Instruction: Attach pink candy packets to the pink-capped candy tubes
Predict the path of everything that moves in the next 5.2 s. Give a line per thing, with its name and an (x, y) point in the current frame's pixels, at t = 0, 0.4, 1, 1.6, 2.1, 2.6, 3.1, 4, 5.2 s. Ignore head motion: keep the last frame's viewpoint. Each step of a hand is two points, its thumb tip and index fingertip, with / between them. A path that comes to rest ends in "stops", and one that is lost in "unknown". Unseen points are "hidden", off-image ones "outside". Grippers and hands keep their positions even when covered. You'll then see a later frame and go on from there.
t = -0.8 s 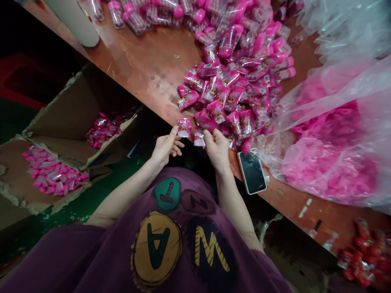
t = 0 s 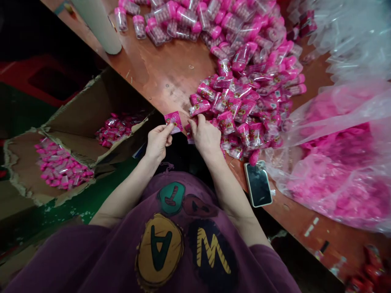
pink printed candy packet: (173, 121) (182, 120) (187, 101) (174, 96) (184, 109) (201, 132) (206, 135) (206, 137) (203, 140)
pink-capped candy tube: hidden hidden hidden hidden (209, 109) (218, 146) (218, 148) (213, 152) (210, 154)
left hand: (176, 121)/(171, 129) (184, 121)/(180, 129) (196, 101)/(186, 113) (179, 97)/(172, 107) (187, 111)/(182, 119) (199, 130)/(197, 135) (205, 133)/(201, 139) (215, 138)/(207, 151) (212, 144)/(205, 155)
right hand: (190, 121)/(196, 119) (190, 125)/(189, 122) (191, 105)/(193, 115) (220, 49)/(219, 53) (212, 110)/(207, 113) (220, 147)/(219, 137) (218, 156)/(219, 140) (210, 160)/(213, 144) (211, 157)/(212, 147)

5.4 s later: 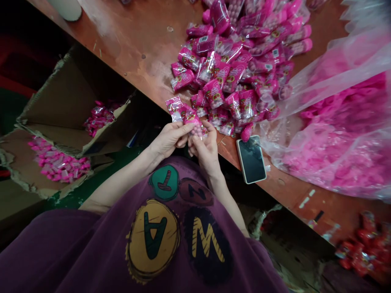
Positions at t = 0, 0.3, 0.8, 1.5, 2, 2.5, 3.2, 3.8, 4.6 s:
pink printed candy packet: (188, 115) (190, 117) (188, 123) (268, 35) hidden hidden hidden hidden hidden
pink-capped candy tube: (196, 129) (196, 128) (190, 126) (268, 35) hidden hidden hidden hidden hidden
pink printed candy packet: (209, 130) (209, 130) (209, 130) (209, 130) (202, 133) (192, 128) (191, 117) (155, 83) (164, 102)
left hand: (198, 122)/(191, 135) (201, 125)/(191, 137) (197, 127)/(189, 141) (176, 112)/(171, 127) (197, 132)/(192, 143) (193, 124)/(186, 132) (196, 113)/(187, 125) (155, 77)/(154, 92) (162, 96)/(161, 109)
right hand: (195, 133)/(201, 122) (192, 134)/(199, 121) (191, 134)/(195, 125) (246, 62)/(276, 36) (206, 145)/(203, 136) (198, 138)/(195, 137) (195, 118)/(201, 107) (201, 22)/(200, 23) (175, 93)/(173, 93)

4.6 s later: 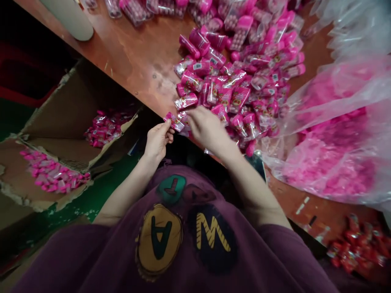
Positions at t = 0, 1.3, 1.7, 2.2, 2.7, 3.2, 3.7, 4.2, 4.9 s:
pink printed candy packet: (185, 122) (230, 157) (232, 155) (229, 155) hidden hidden hidden hidden hidden
pink printed candy packet: (174, 122) (220, 155) (219, 152) (219, 152) (223, 155) (205, 130) (182, 126) (175, 126) (178, 111)
left hand: (173, 116)/(170, 127) (220, 158)/(216, 165) (220, 152)/(215, 164) (219, 156)/(210, 163) (221, 159)/(210, 153) (205, 134)/(203, 137) (180, 120)/(181, 125) (175, 121)/(176, 127) (172, 108)/(173, 109)
right hand: (186, 115)/(183, 112) (229, 174)/(234, 159) (215, 165)/(216, 153) (220, 163)/(223, 151) (224, 161)/(222, 156) (206, 144)/(209, 129) (236, 21)/(226, 28) (205, 22)/(219, 13) (207, 115)/(212, 113)

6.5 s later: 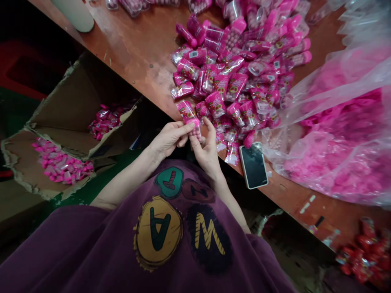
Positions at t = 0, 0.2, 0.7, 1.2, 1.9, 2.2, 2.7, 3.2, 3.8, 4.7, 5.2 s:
pink printed candy packet: (186, 111) (185, 113) (189, 118) (185, 119) (187, 126) (192, 129) (199, 133) (278, 138) hidden hidden hidden
pink-capped candy tube: (194, 129) (194, 130) (195, 132) (190, 129) (188, 129) (192, 129) (199, 133) (278, 138) hidden hidden hidden
bunch of wrapped pink candy tubes: hidden hidden hidden hidden hidden hidden (221, 99) (221, 99) (230, 95) (184, 61) (147, 55)
left hand: (199, 120)/(194, 133) (199, 120)/(193, 134) (198, 126)/(195, 136) (194, 128)/(191, 137) (195, 130)/(188, 143) (199, 137)/(193, 145) (208, 144)/(201, 147) (220, 129)/(204, 91) (219, 121)/(226, 86) (188, 82)/(183, 49) (146, 66)/(135, 39)
right hand: (190, 134)/(202, 119) (190, 136)/(197, 118) (190, 136)/(198, 119) (193, 135)/(195, 125) (192, 133)/(194, 126) (193, 136)/(190, 129) (198, 137)/(192, 128) (269, 132)/(269, 125) (238, 118)/(255, 91) (191, 79)/(206, 57) (148, 65)/(155, 40)

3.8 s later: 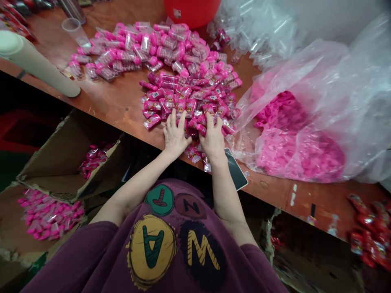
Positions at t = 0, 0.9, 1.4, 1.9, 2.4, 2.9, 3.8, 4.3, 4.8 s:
bunch of wrapped pink candy tubes: (191, 116) (151, 100) (121, 101) (83, 131) hidden hidden hidden hidden hidden
bunch of wrapped pink candy tubes: hidden hidden hidden (129, 87) (125, 88) (120, 95) hidden hidden hidden
bunch of wrapped pink candy tubes: hidden hidden hidden hidden hidden (175, 88) (175, 88) (170, 92) (99, 110)
left hand: (188, 137)/(184, 111) (156, 114)/(147, 94) (121, 109)/(110, 93) unknown
right hand: (201, 132)/(206, 111) (157, 112)/(164, 95) (122, 108)/(125, 91) (85, 137)/(76, 125) (124, 75)/(130, 64) (116, 82)/(123, 73) (109, 127)/(105, 121) (167, 99)/(177, 89) (99, 116)/(103, 103)

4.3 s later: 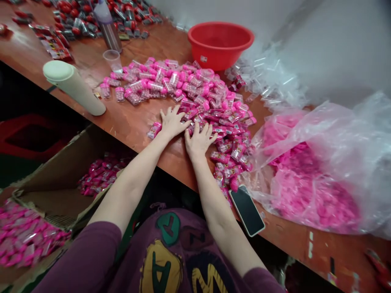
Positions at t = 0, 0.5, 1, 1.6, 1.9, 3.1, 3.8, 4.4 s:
bunch of wrapped pink candy tubes: (189, 124) (120, 133) (104, 168) hidden hidden hidden hidden hidden
bunch of wrapped pink candy tubes: hidden (202, 115) (202, 115) (208, 116) (197, 124) hidden hidden hidden
bunch of wrapped pink candy tubes: hidden hidden hidden hidden hidden (229, 145) (218, 141) (207, 140)
left hand: (189, 122)/(186, 116) (107, 133)/(111, 130) (93, 161)/(92, 157) (193, 113)/(192, 100) (188, 121)/(185, 116) unknown
right hand: (187, 130)/(197, 121) (119, 139)/(125, 126) (106, 178)/(109, 175) (216, 120)/(229, 109) (200, 126)/(206, 118) (151, 143)/(148, 135) (223, 133)/(227, 130) (224, 124)/(226, 121)

